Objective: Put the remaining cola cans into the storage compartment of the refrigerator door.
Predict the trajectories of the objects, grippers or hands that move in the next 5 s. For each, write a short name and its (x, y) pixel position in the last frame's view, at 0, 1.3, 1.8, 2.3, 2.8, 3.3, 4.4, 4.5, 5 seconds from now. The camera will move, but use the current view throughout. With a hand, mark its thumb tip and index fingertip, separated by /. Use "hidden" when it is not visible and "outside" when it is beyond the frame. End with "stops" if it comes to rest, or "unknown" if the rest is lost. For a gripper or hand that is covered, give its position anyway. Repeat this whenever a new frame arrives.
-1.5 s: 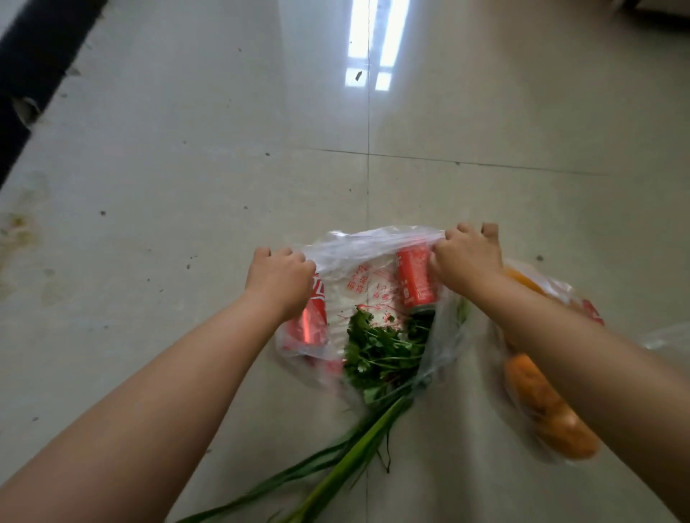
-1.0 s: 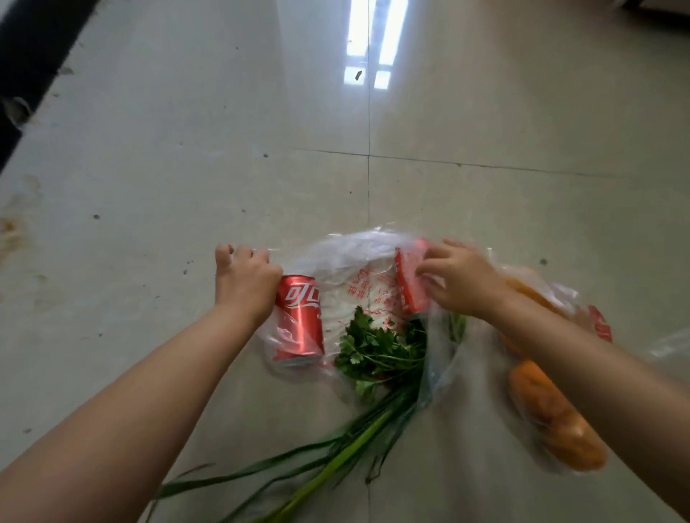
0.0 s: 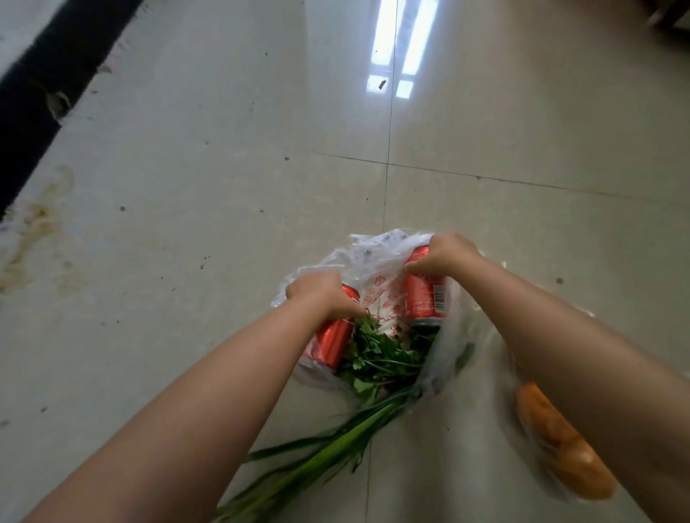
red cola can: (332, 332) (324, 307) hidden hidden hidden hidden hidden hidden hidden
left hand: (368, 312)/(336, 290) (328, 328)/(322, 261) unknown
right hand: (404, 268)/(421, 265) (451, 348)/(454, 282) unknown

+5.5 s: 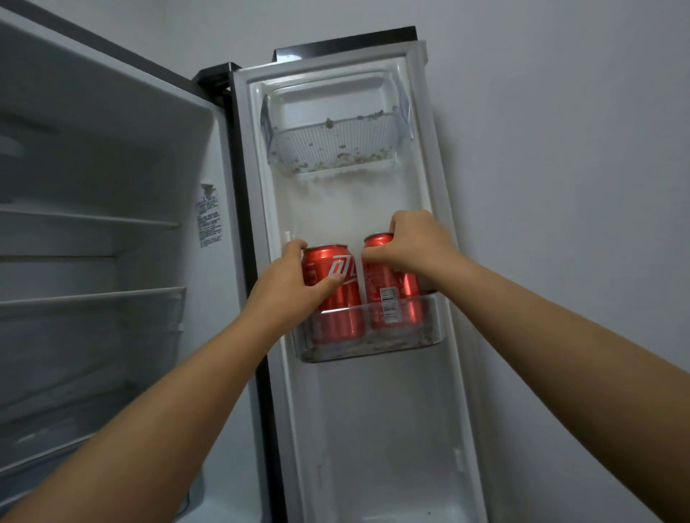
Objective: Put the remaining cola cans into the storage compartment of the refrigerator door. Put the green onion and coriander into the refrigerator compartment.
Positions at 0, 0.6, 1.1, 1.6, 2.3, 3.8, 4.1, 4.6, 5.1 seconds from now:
red cola can: (332, 293) (335, 298) (413, 324) hidden hidden hidden hidden hidden hidden
red cola can: (391, 281) (386, 286) (471, 307) hidden hidden hidden hidden hidden hidden
left hand: (343, 272)/(310, 237) (325, 289)/(300, 270) unknown
right hand: (356, 251)/(384, 240) (365, 278)/(375, 228) outside unknown

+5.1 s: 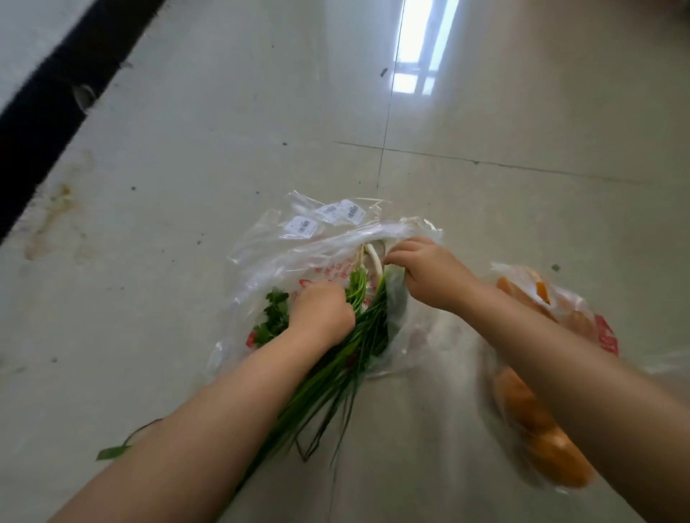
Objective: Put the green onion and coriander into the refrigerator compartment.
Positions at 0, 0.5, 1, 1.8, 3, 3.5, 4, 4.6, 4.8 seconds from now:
clear plastic bag with red print and white labels: (329, 275) (329, 279) (330, 278) (323, 291) (368, 276) stops
bunch of coriander: (313, 305) (323, 312) (309, 308) (273, 263) (322, 259) (303, 267) (299, 262) hidden hidden
bunch of thin green onions: (367, 340) (367, 340) (367, 340) (367, 340) (373, 330) (365, 330) (404, 368) hidden hidden
left hand: (338, 301)/(336, 295) (371, 315)/(364, 315) (359, 321)/(351, 288) (286, 248)/(286, 250) (342, 232)/(326, 246) (330, 246)/(326, 251) (315, 226)/(310, 202) unknown
right hand: (412, 265)/(378, 253) (423, 254)/(391, 238) (434, 250)/(401, 231) (401, 305)/(410, 308) (382, 286)/(382, 278) (363, 276)/(386, 267) (375, 356)/(370, 356) unknown

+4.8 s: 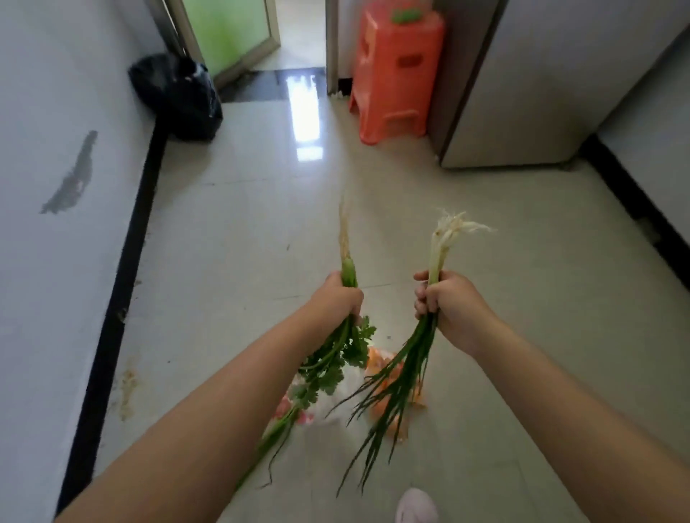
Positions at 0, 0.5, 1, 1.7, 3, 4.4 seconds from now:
bunch of coriander: (345, 324) outside outside outside outside outside
bunch of thin green onions: (423, 334) hidden hidden outside outside outside
left hand: (358, 304)/(357, 283) outside unknown
right hand: (425, 305)/(415, 282) outside unknown

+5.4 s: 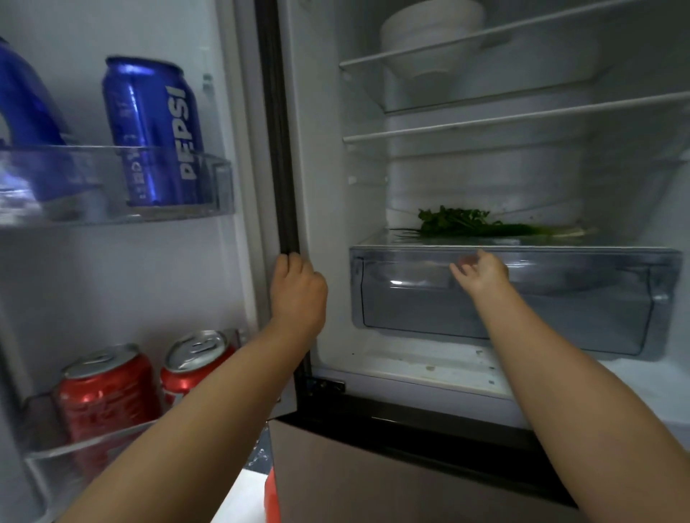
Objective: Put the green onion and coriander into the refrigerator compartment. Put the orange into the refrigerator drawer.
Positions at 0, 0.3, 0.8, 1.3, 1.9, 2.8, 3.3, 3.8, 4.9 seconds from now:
clear plastic refrigerator drawer: (512, 300) (519, 318) (505, 360) stops
left hand: (302, 287)/(306, 281) (328, 296)/(332, 282) (380, 348)/(386, 297) outside unknown
right hand: (475, 257)/(472, 257) (483, 269)/(476, 266) (502, 328)/(488, 316) outside unknown

